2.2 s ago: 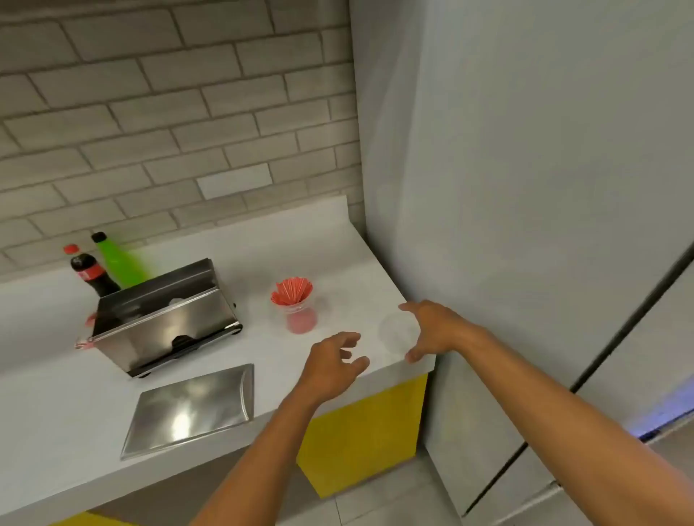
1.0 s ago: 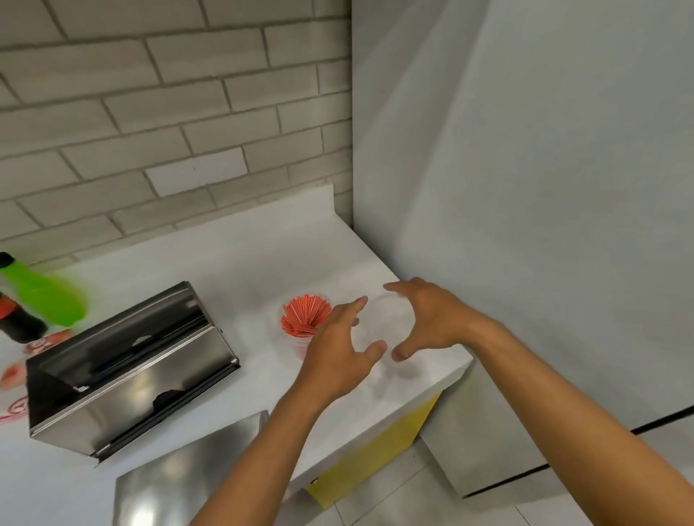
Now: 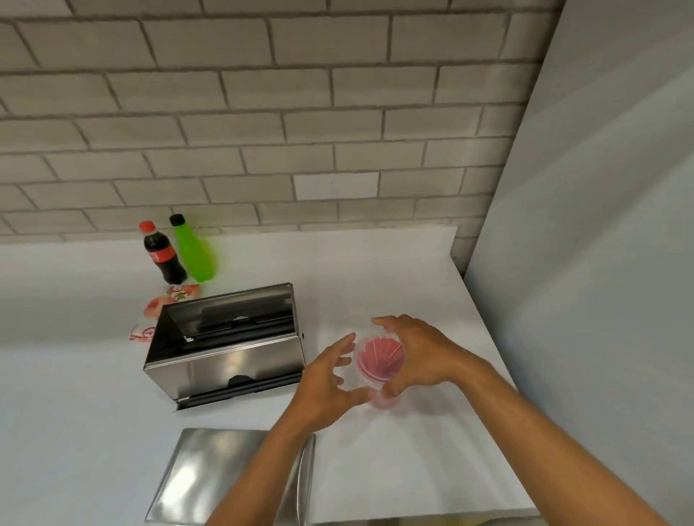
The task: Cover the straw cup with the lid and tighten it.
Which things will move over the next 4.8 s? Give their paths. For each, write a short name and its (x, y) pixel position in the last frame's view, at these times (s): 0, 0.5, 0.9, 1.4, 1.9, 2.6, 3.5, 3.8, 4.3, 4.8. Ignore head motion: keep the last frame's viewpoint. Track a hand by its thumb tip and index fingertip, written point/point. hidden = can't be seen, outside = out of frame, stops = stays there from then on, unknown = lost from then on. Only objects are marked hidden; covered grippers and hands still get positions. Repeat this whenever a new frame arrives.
left hand: (376, 395)/(353, 335) (416, 403)/(374, 346) (413, 402)/(375, 352) stops
right hand: (380, 400)/(372, 317) (381, 402)/(371, 320) (367, 393)/(374, 327) (394, 397)/(364, 330) (392, 402)/(362, 336) (385, 404)/(368, 328) (403, 407)/(359, 341) (402, 412)/(359, 335) (399, 414)/(357, 338) (397, 407)/(362, 340)

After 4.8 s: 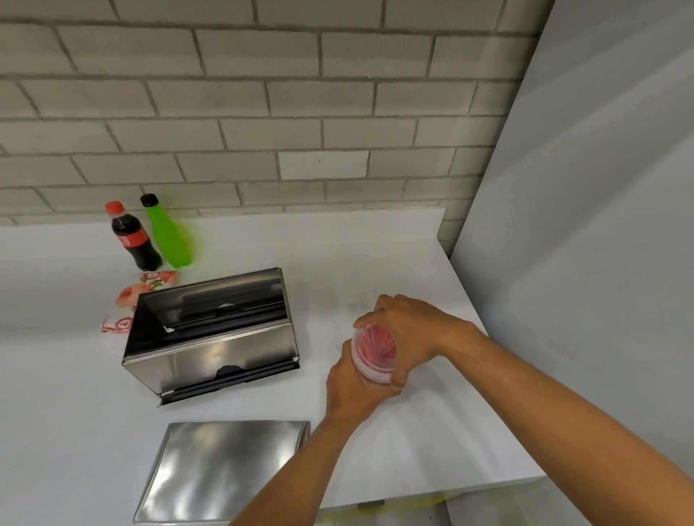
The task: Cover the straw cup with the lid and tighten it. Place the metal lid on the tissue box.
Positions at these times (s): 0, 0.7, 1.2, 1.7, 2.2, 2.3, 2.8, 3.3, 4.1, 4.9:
clear plastic lid: (375, 347) (376, 348) (383, 345) (389, 342) stops
flat rectangular metal lid: (221, 471) (221, 471) (221, 471) (233, 473) (240, 475) (238, 477) outside (202, 477) (205, 313) (213, 305)
left hand: (407, 386)/(368, 339) (410, 393)/(373, 339) (316, 404)/(305, 379) (154, 490)/(135, 489) (168, 519)/(149, 522) (166, 525)/outside outside outside/(113, 502) (134, 330)/(131, 333) (143, 311)/(134, 316)
right hand: (396, 392)/(357, 325) (396, 394)/(359, 319) (339, 399)/(301, 315) (288, 488)/(306, 464) (295, 493)/outside (295, 498)/(304, 521) outside (283, 491)/(289, 468) (263, 312)/(272, 300) (269, 307)/(284, 294)

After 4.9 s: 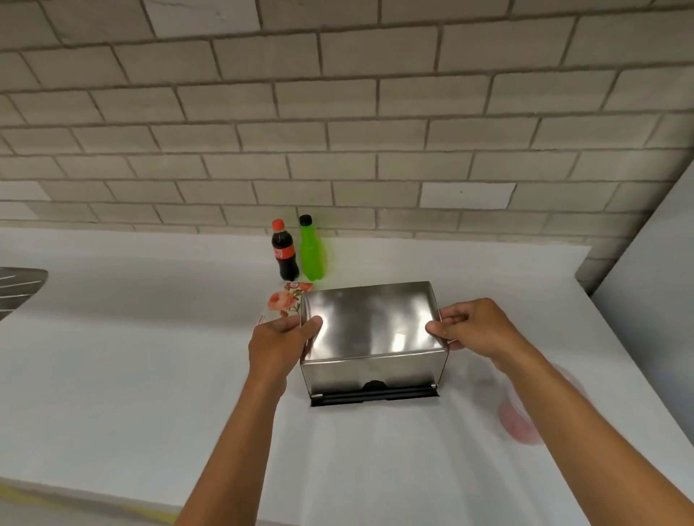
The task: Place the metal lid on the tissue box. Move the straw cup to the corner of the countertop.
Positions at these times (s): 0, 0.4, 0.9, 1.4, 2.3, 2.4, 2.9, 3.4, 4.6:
clear plastic lid: (564, 382) (564, 382) (564, 382) (564, 382) (564, 382) (564, 382) (548, 390) (551, 347) (536, 265)
clear cup of red straws: (522, 418) (522, 418) (522, 418) (522, 418) (522, 418) (522, 418) (539, 406) (545, 362) (532, 281)
left hand: (320, 319)/(311, 322) (321, 315)/(312, 327) (321, 315)/(313, 332) (325, 320)/(311, 322) (502, 422)/(496, 354) (515, 433)/(506, 358) (551, 439)/(535, 374) (545, 382)/(544, 342) (528, 289)/(527, 261)
right hand: (427, 331)/(438, 319) (426, 328)/(437, 322) (424, 328)/(432, 324) (420, 326)/(438, 306) (540, 406)/(575, 353) (543, 420)/(572, 361) (557, 416)/(567, 372) (567, 367)/(566, 328) (546, 271)/(548, 251)

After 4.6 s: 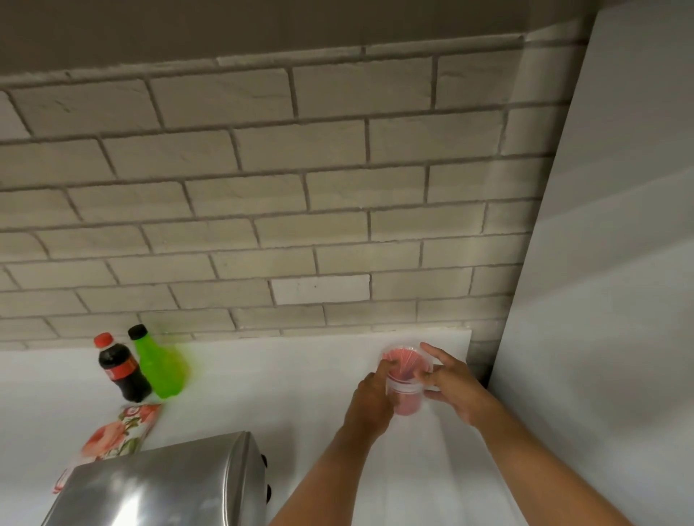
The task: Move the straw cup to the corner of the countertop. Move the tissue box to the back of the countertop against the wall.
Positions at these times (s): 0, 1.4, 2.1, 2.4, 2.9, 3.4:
flat rectangular metal lid: (150, 485) (150, 485) (168, 485) (214, 448) (269, 385) (284, 361)
stainless steel tissue box: (252, 485) (252, 485) (280, 487) (305, 461) (330, 414) (331, 401)
left hand: (396, 397)/(394, 361) outside/(91, 456) outside/(104, 486) outside/(167, 439) (238, 445)/(228, 369) (258, 412)/(250, 346)
right hand: (413, 373)/(419, 345) outside/(162, 455) outside/(193, 461) (256, 523)/(241, 429) (312, 444)/(295, 367) (325, 413)/(309, 345)

